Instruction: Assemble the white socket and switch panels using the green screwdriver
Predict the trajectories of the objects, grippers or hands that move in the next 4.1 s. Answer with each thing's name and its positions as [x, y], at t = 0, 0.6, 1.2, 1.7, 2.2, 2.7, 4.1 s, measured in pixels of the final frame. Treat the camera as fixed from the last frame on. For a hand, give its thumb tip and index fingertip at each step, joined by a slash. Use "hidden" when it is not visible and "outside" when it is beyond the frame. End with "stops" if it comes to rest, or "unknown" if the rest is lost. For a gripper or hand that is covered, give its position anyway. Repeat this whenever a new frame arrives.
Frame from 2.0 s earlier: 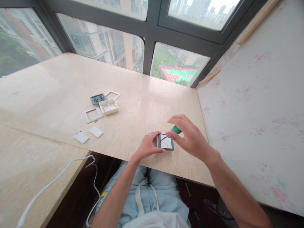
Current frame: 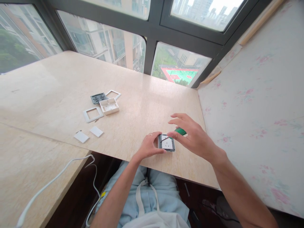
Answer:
green-handled screwdriver: [176, 132] [172, 134] [173, 134] [171, 135] [169, 136] [171, 135] [173, 137]
right hand: [169, 132]/[168, 125] [168, 128]/[173, 127] [169, 128]/[175, 127] [169, 129]/[175, 129] [173, 141]/[166, 133] [169, 130]/[173, 129] [173, 134]/[175, 133]

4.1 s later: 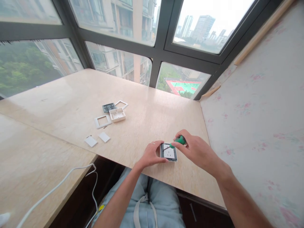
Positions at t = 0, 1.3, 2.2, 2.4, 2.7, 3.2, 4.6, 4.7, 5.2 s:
green-handled screwdriver: [174, 144] [176, 144] [188, 147] [189, 152] [185, 151] [189, 152] [190, 159] [189, 159] [187, 154]
white socket unit in back box: [169, 152] [169, 151] [168, 152] [169, 152] [168, 152] [168, 152] [166, 146] stops
left hand: [169, 162]/[165, 142] [169, 161]/[165, 142] [168, 164]/[165, 140] [169, 163]/[167, 142] [168, 163]/[167, 145] [169, 162]/[168, 144] [131, 142]/[131, 138] [122, 139]/[123, 136] [96, 126]/[95, 123]
right hand: [174, 141]/[176, 141] [176, 136]/[190, 143] [196, 133]/[196, 132] [190, 134]/[189, 135] [185, 135]/[184, 136] [189, 135]/[186, 135] [187, 142]/[192, 144] [187, 142]/[191, 144] [184, 141]/[188, 139]

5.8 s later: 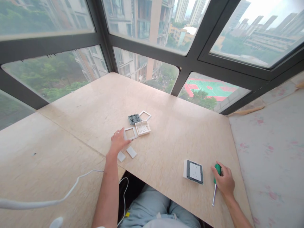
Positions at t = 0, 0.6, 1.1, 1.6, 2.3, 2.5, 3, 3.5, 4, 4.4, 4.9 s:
thin white switch frame: [144, 116] [144, 116] [146, 115] [151, 110] [199, 152] [199, 159] [197, 169] [194, 168] [195, 167] [170, 151] [152, 147]
left hand: [129, 140]/[124, 128] [133, 134]/[128, 124] [150, 120]/[145, 112] [154, 117]/[150, 103] [204, 164]/[201, 139] [208, 169]/[193, 147] [207, 176]/[192, 159] [199, 180]/[191, 164] [201, 181]/[192, 164] [175, 157]/[168, 144] [148, 143]/[142, 135]
right hand: [213, 166]/[216, 162] [213, 166]/[217, 162] [214, 166]/[216, 163] [214, 166]/[215, 162] [217, 169]/[219, 162] [219, 176]/[227, 165] [204, 186]/[214, 168] [200, 181]/[203, 163] [202, 181]/[207, 163] [186, 175]/[194, 160] [202, 179]/[205, 165]

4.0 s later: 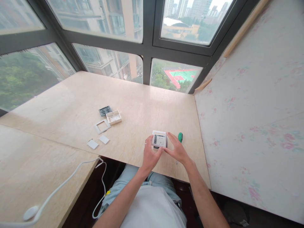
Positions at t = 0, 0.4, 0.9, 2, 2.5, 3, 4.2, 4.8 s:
thin white switch frame: [160, 139] [138, 131] [123, 132] stops
wide-rimmed white socket cover plate: [102, 126] [102, 126] [102, 126] [113, 127] [161, 141] stops
left hand: [160, 147]/[153, 136] [141, 135]/[133, 125] [116, 129]/[109, 123] [110, 136]/[112, 118] [155, 148]/[164, 132] [156, 149]/[164, 134] [157, 149]/[160, 135] [158, 150]/[158, 134]
right hand: [164, 148]/[166, 132] [148, 145]/[150, 130] [164, 146]/[167, 135] [168, 153]/[171, 142] [164, 152]/[171, 136] [163, 149]/[165, 134] stops

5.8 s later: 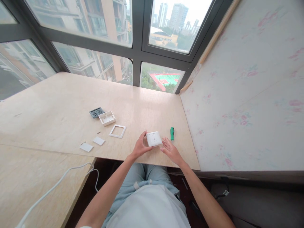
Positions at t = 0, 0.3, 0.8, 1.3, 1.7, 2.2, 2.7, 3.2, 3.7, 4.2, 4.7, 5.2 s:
white socket unit in back box: [154, 139] [167, 137] [192, 144] stops
wide-rimmed white socket cover plate: [154, 139] [167, 137] [192, 144] stops
open white back box: [107, 118] [107, 118] [107, 118] [107, 118] [107, 118] [107, 118] [107, 120] [107, 116] [138, 128] [154, 137] stops
left hand: [153, 147]/[146, 131] [166, 146]/[158, 128] [188, 150]/[189, 133] [189, 151]/[187, 133] [183, 149]/[181, 131] [107, 126]/[97, 119] [107, 127]/[103, 114] [112, 124]/[99, 112] [142, 135]/[132, 125] [159, 144]/[150, 134] [150, 146]/[151, 137] [149, 146]/[152, 138]
right hand: [161, 148]/[164, 136] [173, 154]/[175, 144] [187, 158]/[184, 157] [183, 156]/[181, 155] [178, 155]/[177, 154] [167, 150]/[167, 148] [163, 149]/[163, 145] [165, 147]/[164, 143] [163, 145]/[161, 140] [168, 145]/[167, 140] stops

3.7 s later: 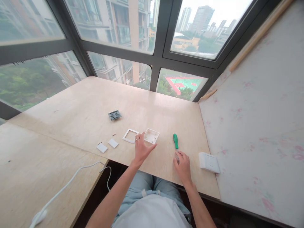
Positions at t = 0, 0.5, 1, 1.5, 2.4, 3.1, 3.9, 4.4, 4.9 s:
open white back box: [151, 136] [168, 148] [169, 147] [169, 149] [168, 150] [168, 150] [168, 150] hidden hidden
left hand: [155, 144]/[145, 132] [172, 156]/[163, 144] [162, 156]/[164, 147] [161, 157]/[165, 148] [161, 158]/[163, 149] [163, 159]/[164, 149] [162, 158]/[163, 148] [162, 158]/[163, 149] [161, 158]/[163, 156]
right hand: [176, 158]/[174, 152] [183, 159]/[181, 153] [183, 160]/[181, 155] [182, 159]/[180, 155] [134, 139]/[130, 135] [113, 139]/[113, 137] [113, 134]/[114, 130] [114, 124]/[110, 111] [119, 123]/[115, 110]

